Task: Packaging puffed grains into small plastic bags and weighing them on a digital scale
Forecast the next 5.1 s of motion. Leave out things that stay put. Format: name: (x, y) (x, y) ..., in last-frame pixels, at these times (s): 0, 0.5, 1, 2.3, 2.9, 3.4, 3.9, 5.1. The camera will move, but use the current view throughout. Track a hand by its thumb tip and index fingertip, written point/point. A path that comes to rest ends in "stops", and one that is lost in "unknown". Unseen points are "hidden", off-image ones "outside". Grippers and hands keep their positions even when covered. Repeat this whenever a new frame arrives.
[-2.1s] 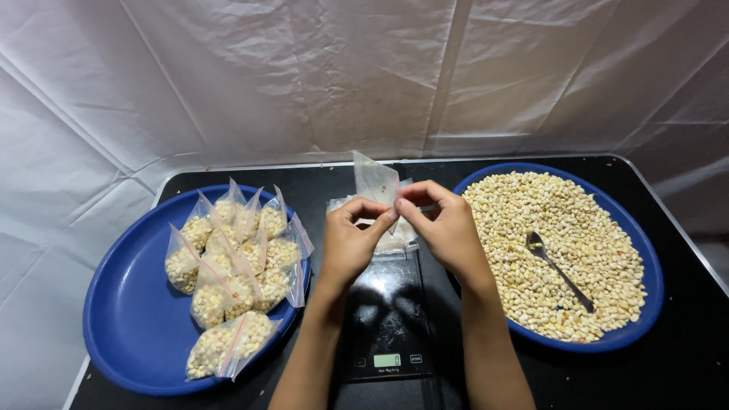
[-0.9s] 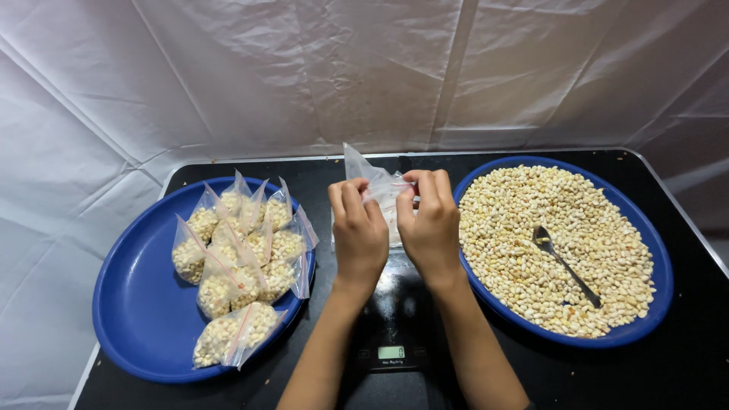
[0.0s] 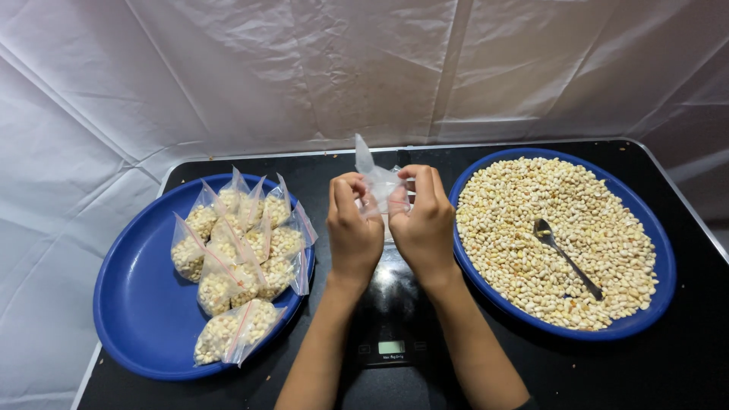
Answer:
small clear zip bag: (378, 182) (382, 186) (383, 195) (396, 208) (383, 199) (377, 189) (369, 191) (389, 172)
left hand: (363, 189)/(362, 197) (378, 197)/(376, 198) (393, 215)/(374, 179) (367, 184)/(374, 187) (334, 172)/(344, 179) (329, 172)/(338, 176) (318, 169)/(329, 174) (290, 173)/(324, 161)
right hand: (404, 188)/(404, 180) (393, 192)/(395, 185) (396, 193)/(399, 187) (403, 207)/(405, 189) (428, 197)/(435, 169) (431, 190)/(424, 186) (423, 210)/(420, 207) (451, 168)/(440, 163)

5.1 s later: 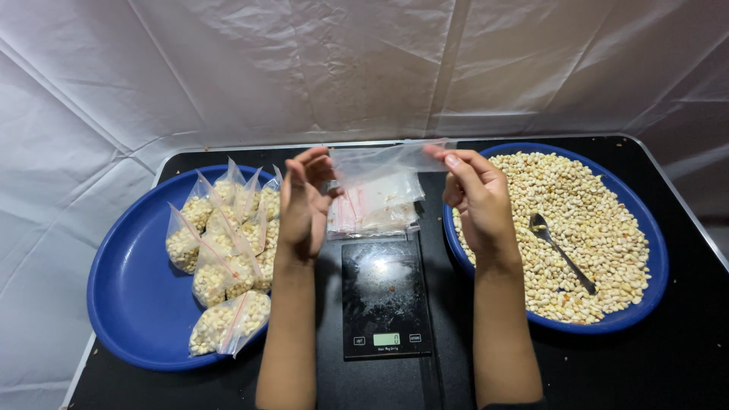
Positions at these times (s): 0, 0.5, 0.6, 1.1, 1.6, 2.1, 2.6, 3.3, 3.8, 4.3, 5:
small clear zip bag: (387, 162) (391, 207) (393, 203) (384, 215) (363, 230) (378, 203) (378, 195) (405, 198) (477, 213) (500, 202) (518, 201)
metal spoon: (560, 252) (560, 252) (560, 252) (560, 252) (560, 252) (560, 252) (560, 252) (560, 252) (568, 249) (611, 246) (611, 239)
left hand: (287, 161)/(322, 150) (406, 238)/(409, 188) (406, 218)/(418, 188) (396, 201)/(409, 192) (373, 212)/(398, 202) (393, 223)/(387, 172) (401, 208)/(368, 173) (425, 219)/(401, 170) (497, 225)/(473, 181) (524, 216)/(493, 167) (535, 221)/(511, 171)
right hand: (449, 158)/(438, 153) (406, 219)/(402, 221) (400, 217)/(390, 203) (394, 227)/(383, 206) (399, 234)/(392, 228) (411, 212)/(399, 183) (423, 208)/(416, 197) (591, 252)/(586, 254) (566, 255)/(570, 255) (605, 251)/(603, 243) (598, 224)/(589, 224)

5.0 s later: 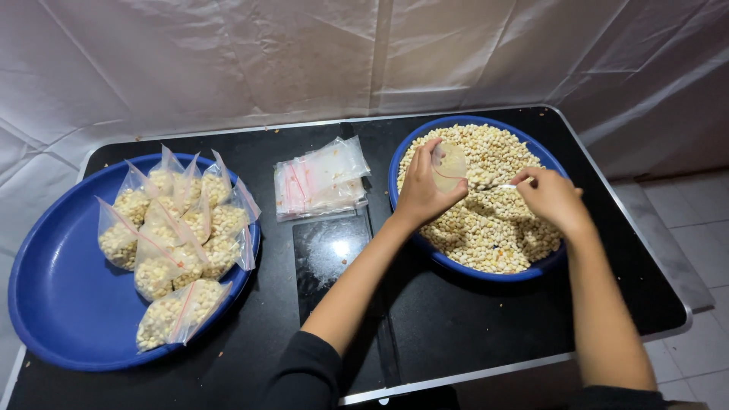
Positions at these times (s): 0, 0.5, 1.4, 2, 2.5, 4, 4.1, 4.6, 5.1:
small clear zip bag: (449, 166) (453, 167) (428, 159) (437, 177) (448, 175) (455, 182) (449, 181) (443, 184) (459, 182)
metal spoon: (513, 187) (503, 155) (516, 189) (494, 221) (486, 217) (521, 175) (532, 180) (516, 214) (496, 207)
left hand: (464, 184)/(441, 139) (467, 184)/(444, 142) (446, 167)/(422, 135) (459, 190)/(428, 142) (464, 189)/(443, 147) (469, 198)/(449, 156) (467, 198)/(443, 157) (460, 200)/(433, 158) (477, 201)/(449, 153)
right hand: (519, 184)/(514, 185) (525, 144)/(511, 148) (533, 183)/(535, 182) (497, 218)/(498, 216) (491, 218)/(489, 215) (535, 170)/(541, 176) (546, 171)/(556, 177) (525, 209)/(527, 211) (495, 202)/(496, 201)

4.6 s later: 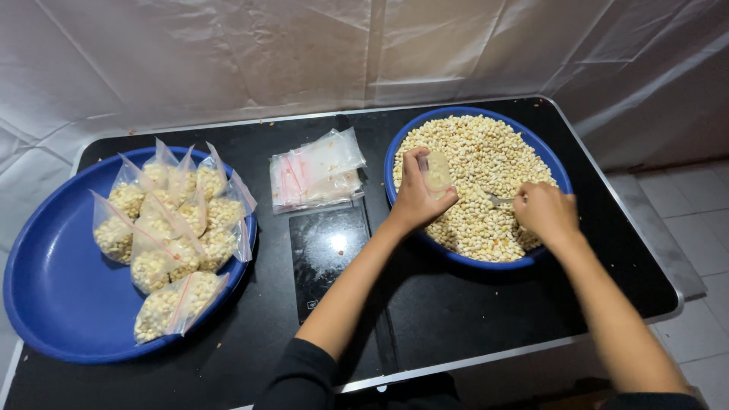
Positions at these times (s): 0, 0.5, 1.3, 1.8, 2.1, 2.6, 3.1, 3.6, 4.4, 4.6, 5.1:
small clear zip bag: (436, 174) (452, 172) (458, 174) (454, 168) (452, 167) (447, 163) (449, 165) (452, 171) (449, 195) (456, 186) (449, 183)
metal spoon: (508, 200) (485, 197) (507, 160) (532, 150) (533, 237) (482, 228) (478, 219) (523, 180) (472, 170) (480, 166) (513, 154)
left hand: (454, 189)/(426, 148) (471, 190)/(442, 143) (474, 189)/(448, 146) (468, 184)/(445, 147) (466, 184)/(445, 149) (461, 182)/(441, 143) (468, 183)/(440, 144) (467, 188)/(444, 146) (442, 159)/(451, 153) (452, 154)/(462, 147) (445, 147)/(455, 143)
right hand: (518, 198)/(521, 201) (489, 192)/(490, 191) (527, 154)/(525, 154) (562, 161)/(561, 158) (544, 231)/(550, 230) (477, 227)/(476, 227) (483, 218)/(480, 215) (534, 179)/(535, 179) (486, 172)/(482, 173) (492, 168)/(491, 172) (539, 163)/(527, 152)

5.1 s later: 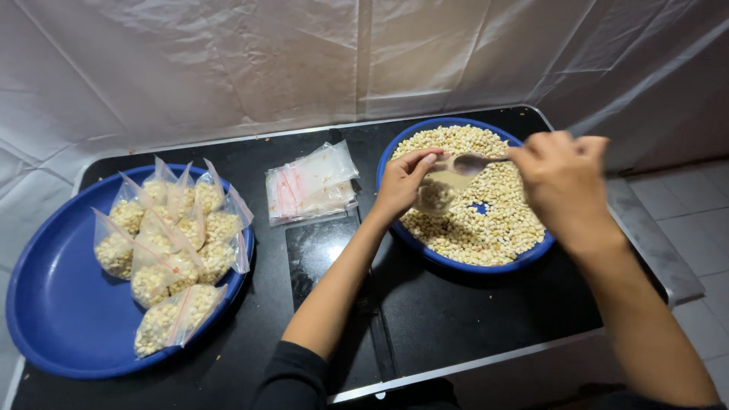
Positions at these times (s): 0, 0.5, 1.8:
small clear zip bag: (440, 190) (413, 186) (320, 245)
metal spoon: (497, 161) (501, 214) (483, 222)
left hand: (434, 156)/(444, 152) (393, 150)/(401, 144) (293, 235)/(305, 216)
right hand: (523, 168)/(511, 158) (514, 214)/(508, 213) (350, 227)/(334, 226)

